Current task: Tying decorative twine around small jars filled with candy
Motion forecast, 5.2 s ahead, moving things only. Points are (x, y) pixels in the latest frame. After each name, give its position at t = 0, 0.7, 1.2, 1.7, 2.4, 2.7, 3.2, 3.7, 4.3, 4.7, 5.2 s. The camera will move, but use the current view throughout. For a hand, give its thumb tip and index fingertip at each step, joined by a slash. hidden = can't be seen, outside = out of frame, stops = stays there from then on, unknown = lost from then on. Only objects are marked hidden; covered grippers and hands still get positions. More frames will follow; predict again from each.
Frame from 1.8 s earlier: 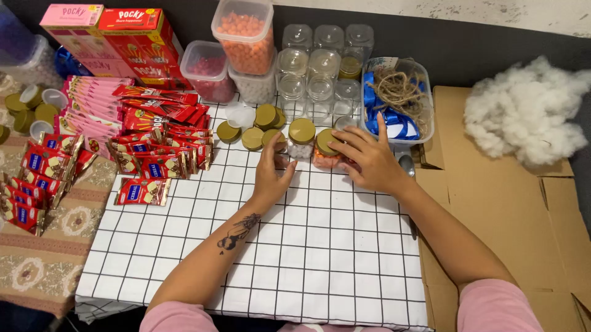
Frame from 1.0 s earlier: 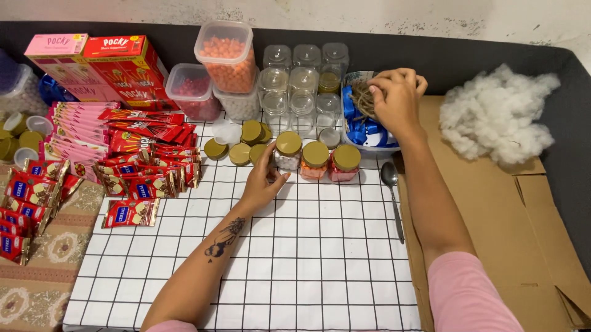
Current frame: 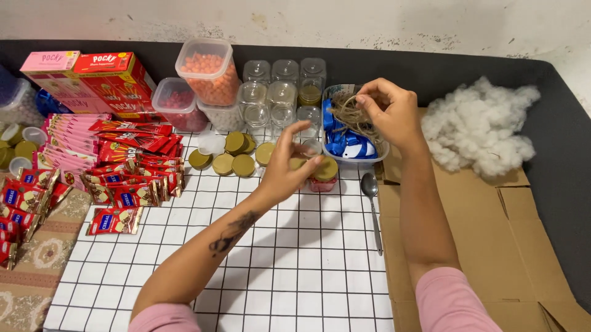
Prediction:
single strand of jute twine: hidden (326, 88) (314, 102) (315, 98) (311, 106) (313, 106) (311, 134) (300, 144) (323, 200) (300, 201) (301, 200)
left hand: (320, 159)/(310, 123) (315, 103)/(323, 100) (291, 103)/(297, 100) (302, 109)/(311, 106) (286, 104)/(297, 102) (299, 109)/(310, 109) (294, 140)/(300, 139) (280, 158)/(285, 147) (290, 202)/(295, 198) (288, 201)/(292, 201) (292, 203)/(301, 196)
right hand: (358, 97)/(357, 97) (352, 126)/(346, 114) (365, 121)/(360, 108) (329, 130)/(332, 118) (353, 119)/(349, 118) (358, 115)/(348, 108) (332, 128)/(323, 131) (323, 131)/(316, 135) (354, 210)/(354, 209) (304, 215)/(296, 192) (327, 188)/(320, 172)

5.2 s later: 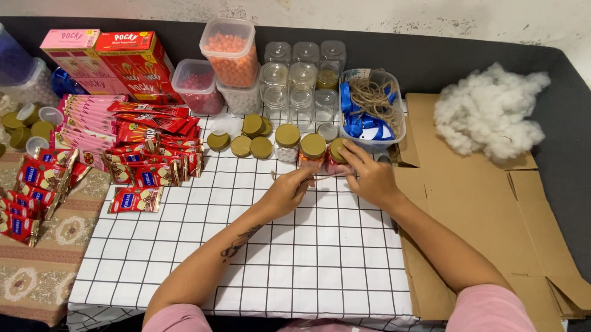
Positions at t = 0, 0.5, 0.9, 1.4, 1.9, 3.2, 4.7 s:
gold-lidded jar of red candy: (339, 158) (337, 172) (337, 172) (330, 177) (322, 183) (315, 198) (313, 193)
single strand of jute twine: (321, 177) (336, 168) (327, 157) (321, 164) (309, 178) (287, 180) (303, 183)
left hand: (312, 180)/(322, 174) (303, 173)/(319, 166) (301, 167)/(315, 157) (307, 178)/(314, 170) (302, 192)/(305, 182) (253, 164)/(252, 164) (267, 134)/(271, 125)
right hand: (344, 167)/(338, 151) (350, 156)/(352, 156) (345, 150)/(347, 149) (346, 189)/(337, 158) (325, 193)/(325, 166) (323, 187)/(321, 181) (360, 144)/(354, 146)

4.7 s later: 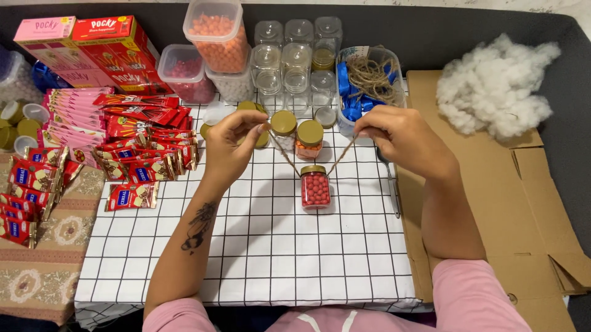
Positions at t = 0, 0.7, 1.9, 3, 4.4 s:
single strand of jute twine: (303, 174) (331, 156) (328, 155) (323, 150) (312, 166)
left hand: (263, 124)/(266, 115) (325, 131)/(325, 124) (329, 150)/(333, 148) (314, 141)/(316, 141) (256, 186)/(267, 179)
right hand: (361, 131)/(355, 133) (341, 131)/(337, 133) (328, 132)/(329, 134) (335, 135)/(336, 143) (359, 154)/(356, 157)

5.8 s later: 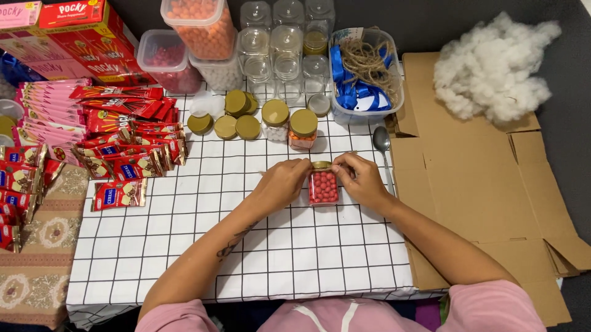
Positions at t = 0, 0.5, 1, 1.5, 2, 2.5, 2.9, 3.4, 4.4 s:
gold-lidded jar of red candy: (323, 184) (322, 185) (322, 189) (319, 188) (316, 187) (313, 187) (313, 186) (312, 185) (305, 189)
single strand of jute twine: (321, 170) (318, 173) (318, 174) (320, 171) (316, 170) (306, 170) (305, 169) (306, 169) (309, 174)
left hand: (307, 172)/(308, 174) (307, 173)/(298, 177) (312, 168)/(320, 175) (315, 170)/(322, 171) (312, 171)/(320, 166) (312, 179)/(313, 170) (308, 176)/(310, 172) (314, 174)/(310, 172) (307, 165)/(308, 163)
right hand: (333, 166)/(331, 166) (327, 175)/(332, 169) (324, 175)/(326, 171) (328, 165)/(329, 171) (321, 173)/(317, 172) (309, 172)/(307, 170) (312, 169)/(305, 167) (314, 165)/(310, 160) (314, 167)/(313, 164)

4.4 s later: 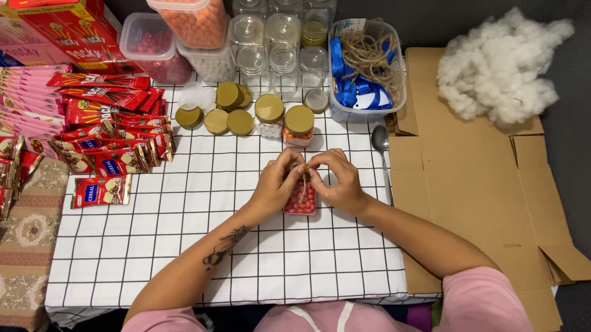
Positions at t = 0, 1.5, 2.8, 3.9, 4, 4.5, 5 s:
gold-lidded jar of red candy: (300, 195) (305, 187) (294, 185) (288, 184) (289, 184) (305, 173) (308, 179)
single strand of jute twine: (305, 176) (303, 174) (299, 168) (294, 169) (295, 167) (298, 161) (299, 164)
left hand: (303, 166)/(304, 164) (302, 177)/(301, 169) (290, 165)/(290, 172) (281, 168)/(273, 166) (282, 168)/(274, 166) (285, 168)/(282, 168) (302, 185)/(293, 169)
right hand: (310, 168)/(309, 165) (310, 162)/(299, 164) (304, 164)/(295, 157) (295, 189)/(305, 167) (294, 187)/(301, 162) (310, 164)/(303, 146) (310, 164)/(303, 152)

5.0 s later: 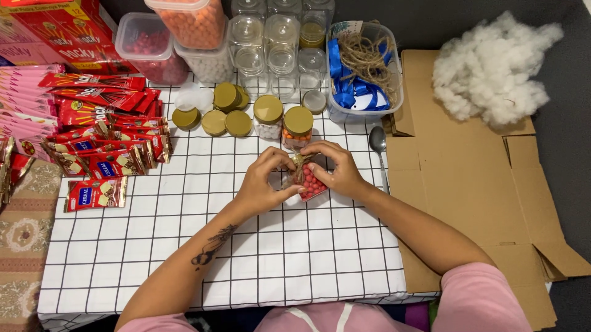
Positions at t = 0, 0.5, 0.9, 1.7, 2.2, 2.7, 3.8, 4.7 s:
left hand: (303, 186)/(294, 170) (291, 172)/(287, 167) (291, 169)/(287, 167) (291, 170)/(289, 169) (291, 168)/(288, 170) (295, 174)/(289, 173) (282, 159)/(277, 156) (280, 159)/(276, 154)
right hand: (310, 164)/(303, 153) (317, 150)/(313, 148) (315, 153)/(311, 151) (319, 150)/(312, 140) (320, 151)/(314, 151) (322, 144)/(320, 140) (316, 152)/(320, 157) (323, 148)/(322, 155)

